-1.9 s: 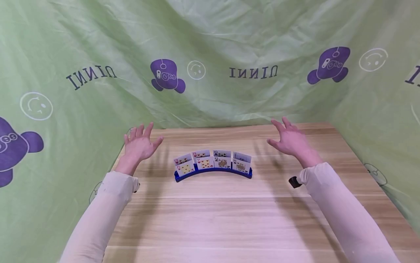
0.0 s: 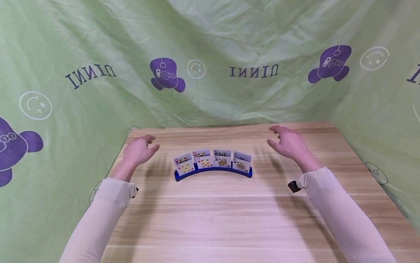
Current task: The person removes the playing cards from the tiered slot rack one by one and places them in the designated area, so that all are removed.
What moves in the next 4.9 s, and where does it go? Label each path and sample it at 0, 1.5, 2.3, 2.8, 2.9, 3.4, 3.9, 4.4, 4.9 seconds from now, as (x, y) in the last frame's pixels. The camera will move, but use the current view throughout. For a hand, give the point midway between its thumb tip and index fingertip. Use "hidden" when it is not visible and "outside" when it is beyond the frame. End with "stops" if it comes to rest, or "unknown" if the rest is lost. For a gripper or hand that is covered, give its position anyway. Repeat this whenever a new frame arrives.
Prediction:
left hand: (155, 141) (157, 150) (157, 156) (159, 159) (159, 159) (161, 162) (163, 165) (165, 167) (166, 171)
right hand: (271, 134) (269, 140) (269, 143) (270, 146) (270, 147) (268, 151) (265, 156) (264, 157) (261, 160)

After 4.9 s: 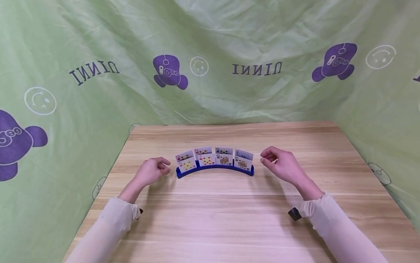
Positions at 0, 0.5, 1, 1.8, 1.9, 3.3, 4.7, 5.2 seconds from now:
king of spades card: (243, 164) (243, 164) (243, 164) (243, 164) (243, 164) (243, 164) (245, 163) (251, 168)
left hand: (168, 168) (170, 171) (171, 173) (175, 174) stops
right hand: (262, 158) (261, 161) (260, 162) (258, 164) (257, 164) (253, 165) (256, 162) (260, 162)

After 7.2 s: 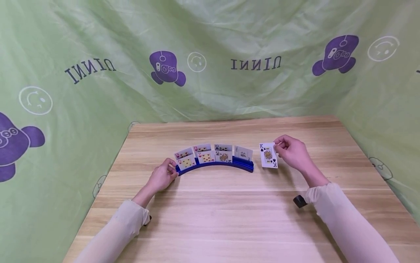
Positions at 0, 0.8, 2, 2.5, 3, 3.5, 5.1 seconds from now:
king of spades card: (268, 155) (264, 146) (261, 144) (256, 146) stops
right hand: (277, 145) (272, 137) (270, 136) (270, 136) (271, 137) (270, 138) (259, 144)

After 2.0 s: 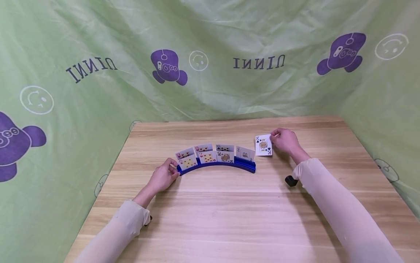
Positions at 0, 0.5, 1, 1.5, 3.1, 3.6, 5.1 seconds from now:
right hand: (273, 136) (273, 136) (274, 137) (273, 138) (262, 144) (259, 149) (254, 154)

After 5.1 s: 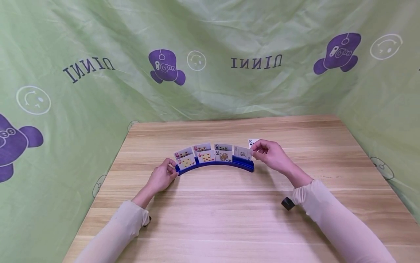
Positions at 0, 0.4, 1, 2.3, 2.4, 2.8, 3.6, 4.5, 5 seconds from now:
joker card: (243, 153) (245, 151) (250, 153) (268, 144) (269, 144) (272, 145) (272, 146) stops
right hand: (252, 153) (255, 150) (260, 145) (275, 134) (277, 134) (279, 135) (281, 138) (280, 139) (277, 138)

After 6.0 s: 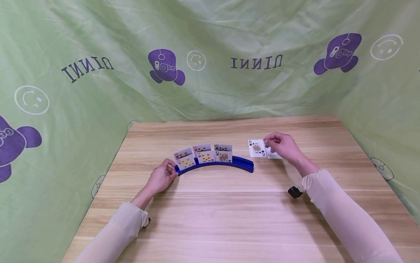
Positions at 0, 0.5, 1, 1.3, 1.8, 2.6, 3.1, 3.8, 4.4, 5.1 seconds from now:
queen of spades card: (223, 156) (223, 156) (223, 156) (223, 156) (223, 156) (223, 156) (223, 156) (223, 157) (227, 155) (236, 160)
right hand: (267, 141) (263, 143) (256, 148) (252, 150) (245, 152) (238, 154) (234, 154) (232, 154) (236, 151) (243, 150)

